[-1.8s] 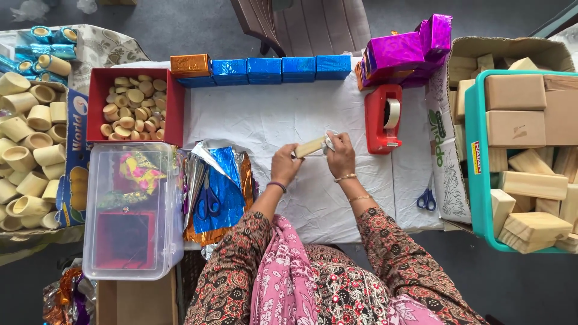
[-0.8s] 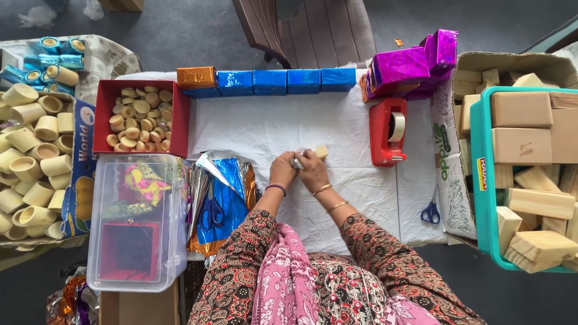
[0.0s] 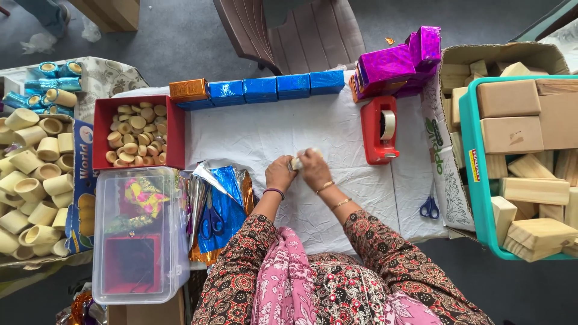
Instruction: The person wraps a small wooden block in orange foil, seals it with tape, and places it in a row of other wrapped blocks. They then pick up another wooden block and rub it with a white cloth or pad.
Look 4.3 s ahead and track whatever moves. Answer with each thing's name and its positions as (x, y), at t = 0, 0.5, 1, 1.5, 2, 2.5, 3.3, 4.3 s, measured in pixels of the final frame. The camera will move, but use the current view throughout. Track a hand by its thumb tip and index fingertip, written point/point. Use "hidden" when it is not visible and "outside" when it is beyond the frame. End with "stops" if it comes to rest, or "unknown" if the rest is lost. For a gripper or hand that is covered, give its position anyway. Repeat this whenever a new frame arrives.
pale wooden block: (302, 161) (299, 163) (304, 160) (300, 162) (314, 161) (316, 163) (304, 176) (307, 148)
small white cloth: (298, 162) (305, 158) (320, 154) (310, 152) (302, 167) (322, 177) (315, 170) (295, 198)
left hand: (297, 169)/(294, 159) (296, 170)/(293, 159) (296, 170)/(294, 159) (298, 169)/(294, 159) (298, 169)/(296, 160) (309, 160)/(317, 151) (292, 171)/(302, 161) (304, 159)/(299, 140)
right hand: (302, 164)/(298, 154) (308, 164)/(300, 153) (322, 155)/(319, 144) (311, 159)/(306, 147) (304, 173)/(297, 160) (320, 179)/(316, 169) (307, 186)/(302, 177) (287, 195)/(290, 191)

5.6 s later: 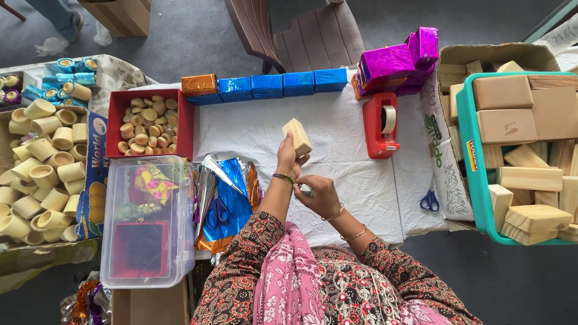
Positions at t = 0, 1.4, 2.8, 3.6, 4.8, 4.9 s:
pale wooden block: (297, 137) (307, 149) (300, 149) (312, 172) (301, 171) (289, 159)
small white cloth: (306, 189) (307, 188) (327, 162) (305, 143) (304, 157) (301, 172)
left hand: (289, 131)/(298, 135) (310, 147)/(295, 140) (303, 149)/(302, 139) (296, 143)/(307, 143) (290, 143)/(296, 149) (280, 142)/(286, 146)
right hand: (295, 187)/(298, 183) (296, 189)/(299, 181) (319, 161)/(322, 149) (305, 154)/(305, 126) (307, 153)/(303, 141) (305, 164)/(303, 153)

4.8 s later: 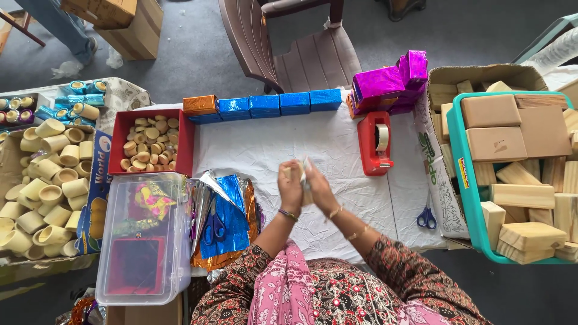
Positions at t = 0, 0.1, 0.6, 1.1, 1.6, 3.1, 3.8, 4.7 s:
pale wooden block: (302, 185) (291, 173) (297, 181) (307, 184) (302, 178) (310, 173) (303, 171) (295, 168)
small white cloth: (305, 172) (302, 186) (301, 179) (305, 167) (308, 173) (327, 166) (309, 192) (306, 186)
left hand: (292, 158)/(297, 163) (282, 156)/(287, 161) (286, 160)/(286, 163) (293, 160)/(296, 164) (292, 154)/(296, 159) (303, 164)/(288, 161) (294, 161)/(293, 148) (288, 158)/(289, 150)
right hand: (308, 168)/(305, 156) (306, 178)/(305, 168) (303, 167)/(297, 167) (308, 162)/(298, 166) (311, 171)/(308, 156) (336, 156)/(324, 154) (312, 179)/(317, 163) (305, 175)/(309, 159)

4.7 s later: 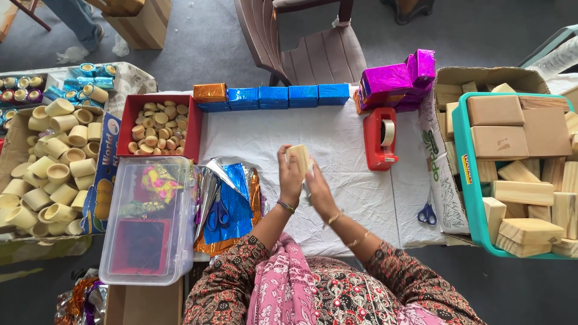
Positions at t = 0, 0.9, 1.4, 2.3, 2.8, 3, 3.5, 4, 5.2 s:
pale wooden block: (299, 162) (318, 181) (307, 167) (295, 159) (299, 167) (304, 178) (293, 164) (289, 164) (286, 165)
small white cloth: (309, 181) (318, 147) (315, 160) (304, 169) (312, 160) (309, 175) (303, 168) (301, 177) (298, 172)
left hand: (293, 152)/(294, 145) (309, 163)/(308, 155) (305, 154)/(297, 146) (292, 152)/(293, 147) (300, 156)/(303, 149) (303, 162)/(307, 157) (289, 154)/(293, 151) (284, 156)/(286, 152) (282, 155)/(282, 152)
right hand: (309, 169)/(313, 155) (319, 146)/(320, 133) (316, 159)/(319, 146) (305, 170)/(308, 148) (306, 162)/(305, 141) (310, 164)/(317, 144) (300, 178)/(305, 156) (301, 176)/(306, 157) (298, 171)/(301, 159)

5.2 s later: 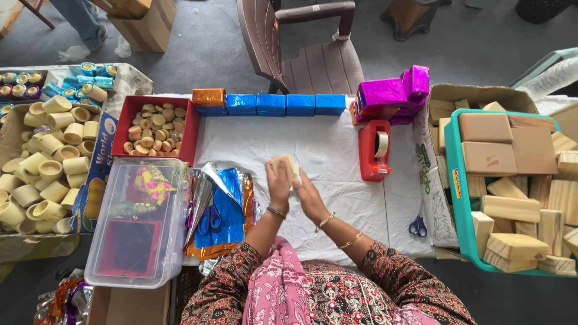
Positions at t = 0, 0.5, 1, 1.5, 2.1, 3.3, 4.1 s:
pale wooden block: (285, 171) (287, 179) (286, 181) (281, 194) (282, 191) (283, 182) (286, 186)
small white cloth: (296, 179) (313, 184) (276, 190) (278, 185) (279, 183) (287, 175) (283, 173)
left hand: (282, 160)/(281, 158) (278, 163)/(289, 162) (274, 171)/(291, 169) (275, 173)/(290, 170) (274, 168)/(295, 168) (271, 161)/(290, 165) (279, 169)/(292, 171)
right hand: (297, 177)/(300, 166) (316, 176)/(309, 178) (281, 196)/(277, 174) (278, 187)/(277, 166) (281, 187)/(281, 167) (289, 179)/(288, 159) (288, 172)/(287, 153)

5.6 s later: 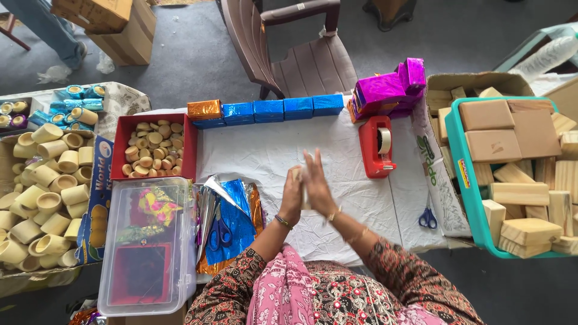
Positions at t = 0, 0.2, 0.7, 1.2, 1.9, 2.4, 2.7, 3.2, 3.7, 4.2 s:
pale wooden block: (303, 190) (301, 191) (309, 191) (300, 192) (315, 195) (315, 195) (311, 191) (300, 179) (295, 174) (303, 187)
small white cloth: (303, 179) (305, 174) (311, 161) (312, 161) (313, 162) (314, 167) (314, 173) (325, 180) (311, 187) (307, 161)
left hand: (299, 170)/(305, 167) (294, 171)/(301, 166) (300, 172)/(306, 168) (291, 171)/(304, 169) (303, 173)/(314, 176) (305, 175)/(316, 178) (304, 173)/(314, 175) (301, 166)/(301, 163) (287, 161)/(290, 157) (290, 164)/(307, 159)
right hand: (304, 173)/(304, 152) (298, 174)/(297, 153) (311, 163)/(313, 143) (300, 172)/(302, 149) (315, 157)/(314, 139) (319, 160)/(315, 146) (316, 161)/(321, 145) (327, 167)/(320, 162) (306, 192)/(308, 171) (301, 181)/(299, 158)

